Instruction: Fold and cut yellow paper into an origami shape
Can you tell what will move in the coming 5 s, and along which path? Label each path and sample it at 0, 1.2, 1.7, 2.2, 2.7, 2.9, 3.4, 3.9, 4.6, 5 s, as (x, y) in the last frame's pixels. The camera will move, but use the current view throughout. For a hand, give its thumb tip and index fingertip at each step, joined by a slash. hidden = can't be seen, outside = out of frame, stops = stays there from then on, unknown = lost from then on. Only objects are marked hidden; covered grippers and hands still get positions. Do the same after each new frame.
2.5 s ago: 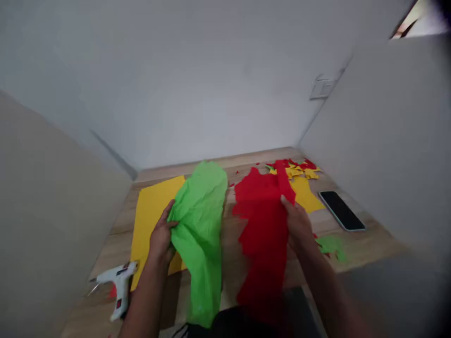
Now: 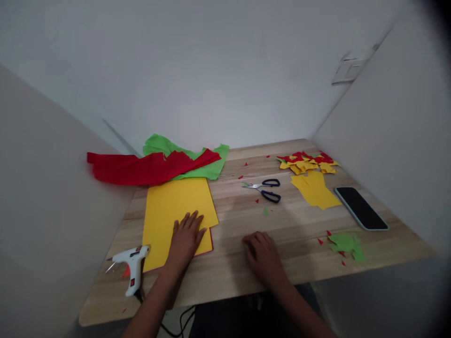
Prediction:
yellow paper sheet: (180, 216) (258, 253) (266, 254) (256, 244) (254, 239) (254, 239) (254, 240) (255, 243) (257, 243) (261, 250)
left hand: (203, 228)/(203, 217) (218, 270)/(226, 265) (233, 276)/(237, 275) (234, 247)/(222, 232) (241, 245)/(240, 232) (270, 259)/(270, 238) (265, 254)/(269, 231) (267, 253)/(270, 230) (265, 252)/(261, 222) (262, 241)/(254, 215)
right hand: (249, 247)/(243, 243) (303, 294)/(295, 291) outside/(310, 303) (285, 237)/(288, 250) (282, 233)/(285, 240) (281, 233)/(284, 240) (281, 228)/(286, 239) (280, 228)/(287, 239) (281, 232)/(286, 237) (294, 272)/(298, 266)

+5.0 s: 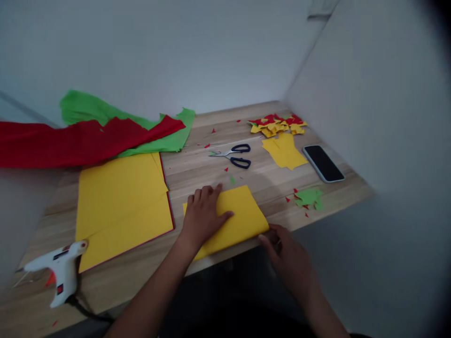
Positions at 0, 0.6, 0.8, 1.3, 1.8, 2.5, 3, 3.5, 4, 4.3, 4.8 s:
yellow paper sheet: (227, 221) (243, 261) (271, 334) outside (212, 219) (211, 200) (204, 152) (203, 144) (204, 148) (191, 143) (190, 147)
left hand: (230, 211)/(221, 186) (231, 229)/(221, 203) (258, 273)/(237, 218) (255, 299)/(213, 243) (206, 170)/(195, 161) (198, 162)/(199, 169) (181, 93)/(184, 103) (175, 97)/(180, 116) (178, 98)/(185, 103) (168, 98)/(170, 109) (188, 114)/(179, 99)
right hand: (262, 235)/(266, 227) (276, 246)/(280, 222) (301, 279)/(301, 226) (311, 300)/(314, 266) (221, 172)/(231, 172) (227, 160)/(234, 164) (217, 95)/(230, 104) (216, 97)/(225, 97) (218, 99)/(223, 93) (223, 91)/(228, 81) (201, 113)/(200, 104)

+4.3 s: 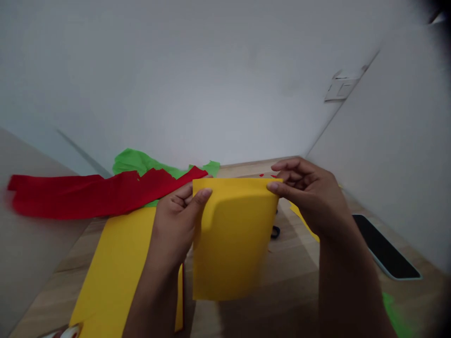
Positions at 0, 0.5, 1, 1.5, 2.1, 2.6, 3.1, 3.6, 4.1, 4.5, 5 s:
yellow paper sheet: (233, 237) (229, 237) (255, 207) (259, 209) outside hidden outside outside outside outside outside
left hand: (215, 188)/(214, 193) (232, 201)/(221, 177) (205, 207)/(192, 220) (199, 193)/(185, 216) (249, 337)/outside outside outside outside (220, 327)/(206, 337) outside outside
right hand: (268, 182)/(271, 169) (245, 201)/(243, 190) (300, 166)/(305, 171) (306, 169)/(310, 173) (429, 318)/(428, 310) outside outside outside (310, 310)/(315, 311) outside/(310, 323) outside

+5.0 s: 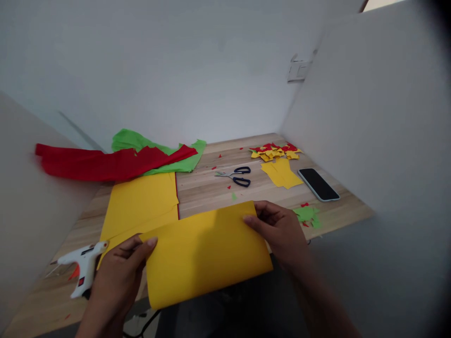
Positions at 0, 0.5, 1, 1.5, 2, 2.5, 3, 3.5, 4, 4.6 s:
yellow paper sheet: (206, 253) (213, 248) (217, 236) (218, 221) (233, 250) (226, 222) (225, 230) (238, 234) (241, 241) (232, 258)
left hand: (162, 241)/(150, 250) (169, 237)/(157, 250) (191, 218)/(182, 209) (189, 226)/(169, 198) (203, 265)/(209, 259) (204, 228)/(199, 215) (225, 220)/(222, 198) (221, 234)/(220, 221) (220, 238)/(211, 223) (213, 220)/(202, 211)
right hand: (243, 219)/(242, 210) (249, 215)/(248, 208) (252, 210)/(253, 197) (250, 223)/(252, 222) (271, 263)/(264, 260) (254, 221)/(259, 213) (252, 221)/(253, 212) (252, 258)/(251, 242) (246, 217)/(249, 206) (252, 223)/(264, 199)

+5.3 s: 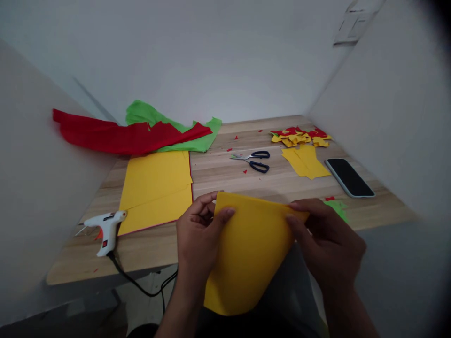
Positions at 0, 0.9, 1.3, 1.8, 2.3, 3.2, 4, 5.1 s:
yellow paper sheet: (250, 249) (254, 252) (253, 252) (250, 260) (246, 259) (246, 269) (230, 249) (234, 270)
left hand: (232, 206)/(221, 196) (238, 212)/(238, 222) (237, 209)/(239, 221) (231, 202)/(231, 217) (224, 201)/(222, 216) (228, 209)/(220, 223) (207, 201)/(203, 216) (244, 213)/(245, 200)
right hand: (289, 215)/(291, 210) (281, 215)/(282, 222) (280, 216)/(282, 222) (283, 215)/(285, 209) (289, 224)/(294, 221) (286, 220)/(295, 230) (285, 200)/(273, 200) (246, 215)/(255, 235)

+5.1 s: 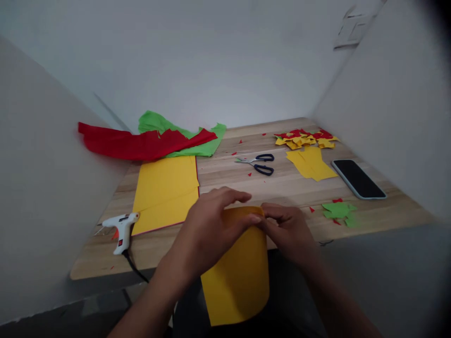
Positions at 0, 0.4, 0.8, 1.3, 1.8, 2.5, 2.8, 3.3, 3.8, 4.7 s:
yellow paper sheet: (238, 266) (243, 257) (239, 252) (246, 208) (261, 240) (261, 236) (262, 242) (260, 260) (245, 242) (246, 232)
left hand: (247, 213)/(248, 201) (245, 199)/(243, 208) (226, 181)/(225, 182) (222, 217)/(228, 214) (242, 200)/(234, 187) (240, 204)/(224, 188) (238, 206)/(225, 190) (236, 207)/(222, 189) (222, 194)/(213, 187) (221, 198)/(216, 189)
right hand: (249, 214)/(258, 234) (248, 220)/(253, 239) (263, 226)/(263, 244) (274, 199)/(266, 206) (281, 206)/(280, 211) (289, 217)/(291, 217) (288, 214)/(291, 220) (288, 207)/(295, 206) (300, 184)/(301, 182) (256, 214)/(261, 196)

